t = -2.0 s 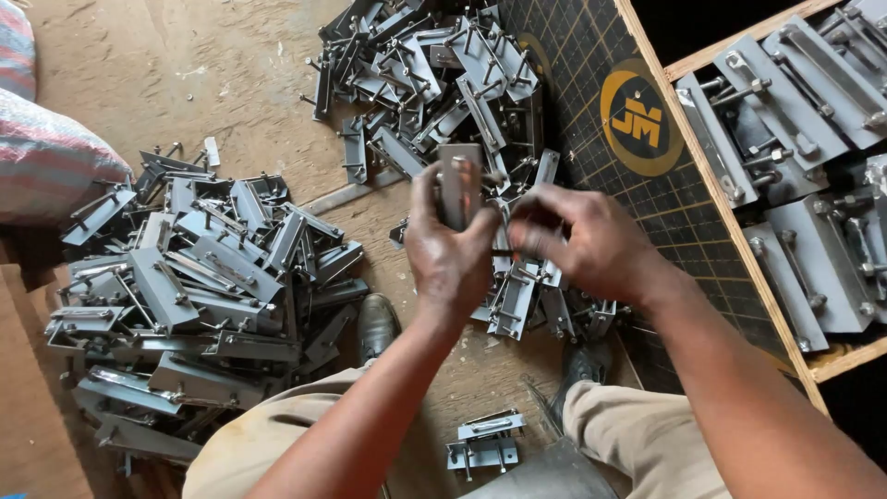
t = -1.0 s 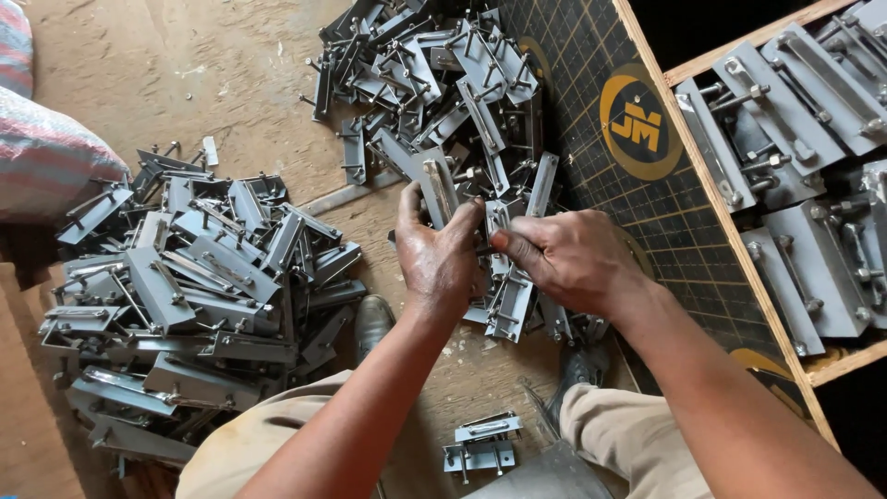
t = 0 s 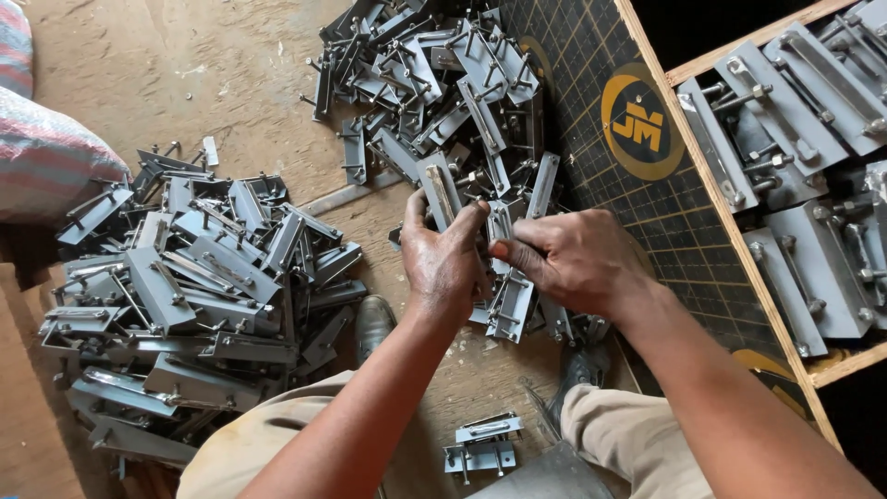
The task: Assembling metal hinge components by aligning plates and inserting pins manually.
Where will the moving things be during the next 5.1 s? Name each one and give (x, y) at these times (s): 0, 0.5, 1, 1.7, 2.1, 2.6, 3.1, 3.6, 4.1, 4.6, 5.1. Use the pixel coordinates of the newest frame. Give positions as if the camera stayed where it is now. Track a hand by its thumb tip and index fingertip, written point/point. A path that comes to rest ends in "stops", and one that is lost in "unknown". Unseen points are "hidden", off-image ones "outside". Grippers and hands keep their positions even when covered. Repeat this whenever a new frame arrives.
grey metal hinge bracket with bolts: (446, 211) (448, 212) (449, 211) (449, 212) (453, 213) (497, 230) (508, 231) stops
left hand: (479, 206)/(450, 188) (480, 204)/(446, 188) (480, 208)/(453, 192) (483, 208)/(454, 192) (483, 209)/(453, 190) (510, 234)/(519, 220) (503, 191)/(521, 230) (508, 194)/(519, 238) stops
right hand: (492, 244)/(534, 265) (494, 260)/(515, 244) (490, 256)/(521, 260) (488, 259)/(514, 251) (492, 242)/(533, 264) (538, 196)/(530, 165) (538, 194)/(529, 233) (521, 212)/(518, 212) (541, 192)/(550, 253) (529, 197)/(525, 224) (519, 198)/(526, 234)

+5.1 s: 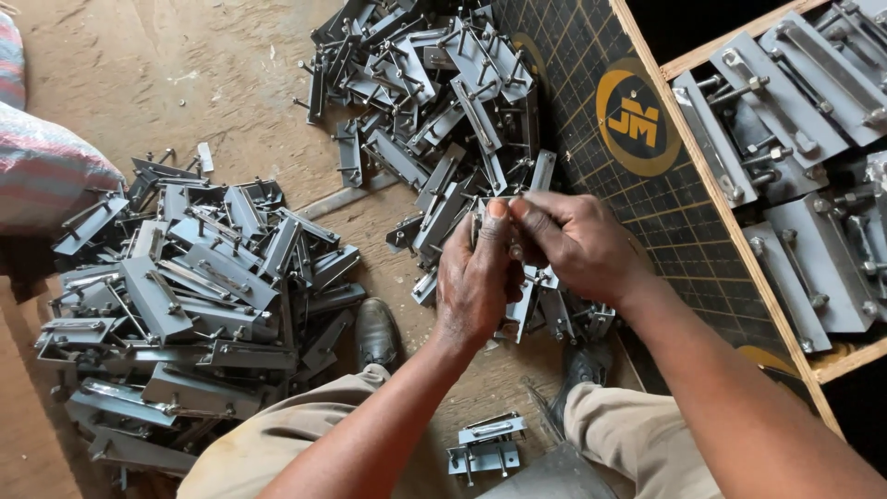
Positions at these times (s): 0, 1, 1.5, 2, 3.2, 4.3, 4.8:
grey metal hinge bracket with bolts: (502, 236) (440, 235) (449, 240) (446, 237) (453, 238) (498, 232) (447, 221)
left hand: (500, 198)/(515, 242) (368, 169)/(440, 185) (381, 177)/(453, 194) (373, 179)/(441, 193) (389, 169)/(451, 195) (499, 194)/(508, 231) (470, 221)/(458, 219)
right hand: (512, 199)/(520, 235) (479, 266)/(500, 270) (482, 263)/(517, 280) (480, 283)/(504, 269) (510, 218)/(514, 220) (531, 188)/(531, 233) (523, 202)/(519, 220)

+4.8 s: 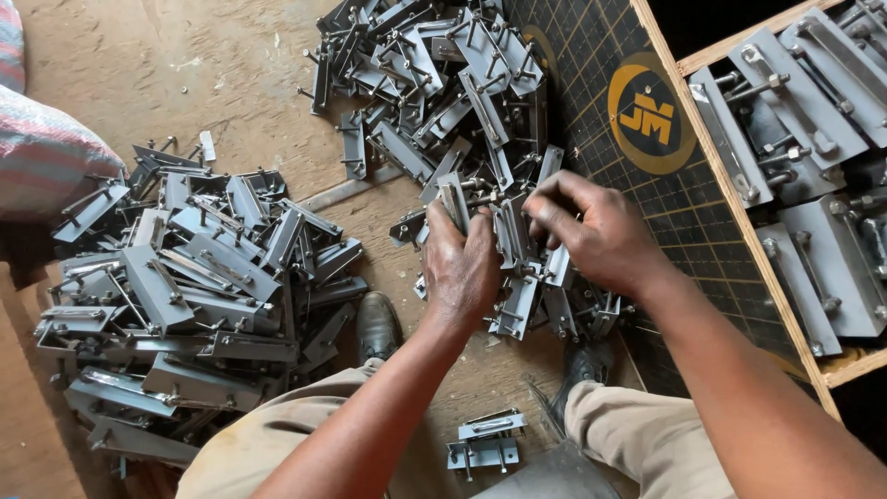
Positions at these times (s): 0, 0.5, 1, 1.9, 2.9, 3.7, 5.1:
grey metal hinge bracket with bolts: (456, 215) (443, 216) (438, 217) (436, 216) (487, 223) (474, 217) (287, 170)
left hand: (480, 215)/(467, 214) (469, 221)/(445, 227) (467, 222)/(432, 226) (467, 219)/(431, 223) (505, 231)/(460, 208) (513, 219)/(496, 205) (291, 166)/(267, 187)
right hand: (535, 197)/(530, 216) (498, 247)/(535, 273) (497, 251)/(527, 268) (497, 269)/(507, 257) (520, 213)/(517, 219) (551, 174)/(529, 222) unknown

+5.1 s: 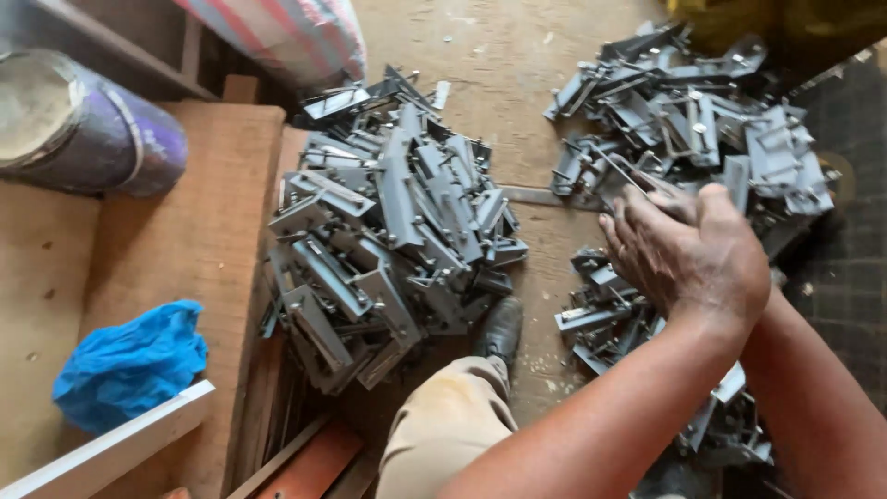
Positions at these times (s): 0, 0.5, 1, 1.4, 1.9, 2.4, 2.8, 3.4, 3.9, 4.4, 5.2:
grey metal hinge bracket with bolts: (631, 180) (456, 140) (357, 118) stops
grey metal hinge bracket with bolts: hidden hidden hidden hidden hidden (702, 324) (709, 316) (802, 349) outside (867, 333) (866, 370)
left hand: (706, 194)/(628, 190) (402, 79)/(385, 90) (333, 104)/(339, 111) (430, 103)/(440, 115) (640, 138)/(631, 151) (730, 179)/(716, 189) (778, 197)/(764, 205) (810, 231)/(779, 241) outside/(846, 288) outside outside

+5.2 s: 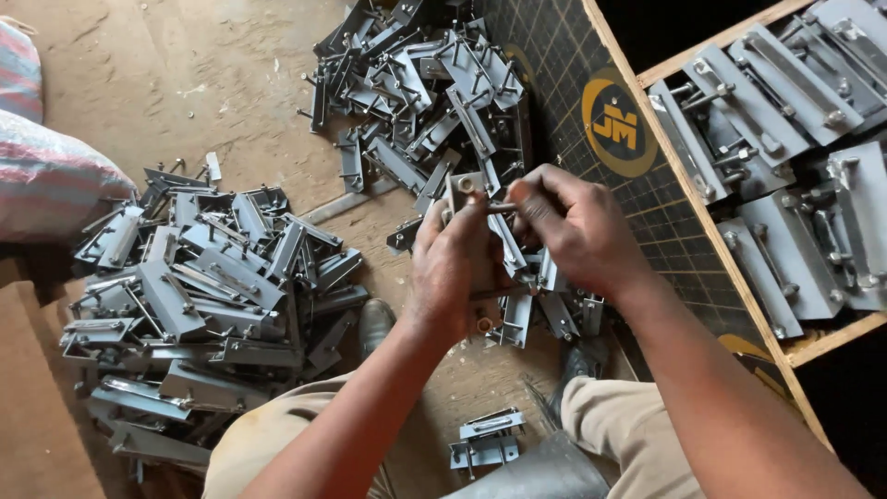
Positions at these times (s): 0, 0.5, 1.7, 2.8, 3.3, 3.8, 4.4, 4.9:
grey metal hinge bracket with bolts: (474, 249) (483, 240) (476, 262) (487, 267) (483, 265) (442, 249) (447, 250) (450, 250)
left hand: (480, 198)/(487, 211) (491, 191)/(492, 209) (486, 207)/(491, 222) (496, 217)/(499, 235) (492, 216)/(497, 228) (429, 198)/(440, 211) (432, 196)/(444, 210) (437, 199)/(445, 212)
right hand: (517, 189)/(513, 220) (531, 197)/(527, 227) (502, 225)/(512, 213) (509, 208)/(529, 259) (502, 225)/(515, 240) (489, 278)/(496, 264) (494, 266)/(509, 276) (485, 251)/(510, 279)

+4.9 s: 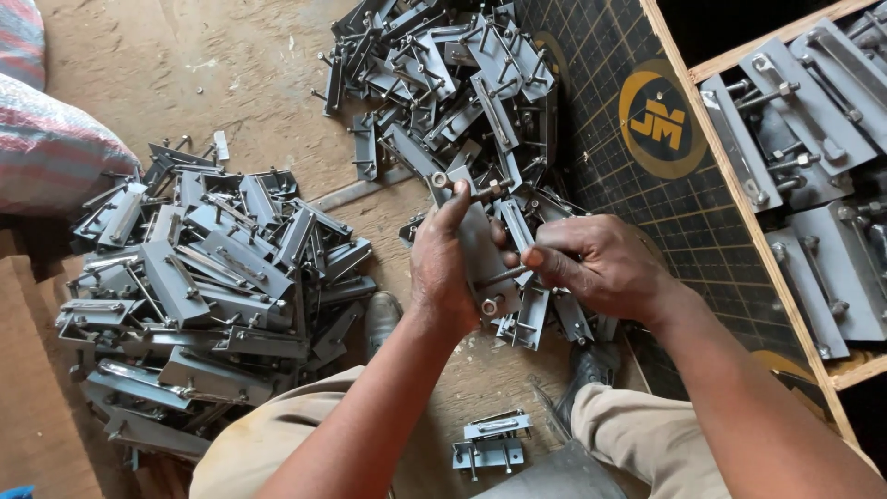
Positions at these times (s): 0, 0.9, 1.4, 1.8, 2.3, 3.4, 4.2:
right hand: (518, 244)/(541, 275) (512, 305)/(532, 283) (521, 265)/(527, 262) (519, 258)/(534, 269) (521, 249)/(541, 278) (518, 282)/(523, 261) (518, 251)/(539, 280)

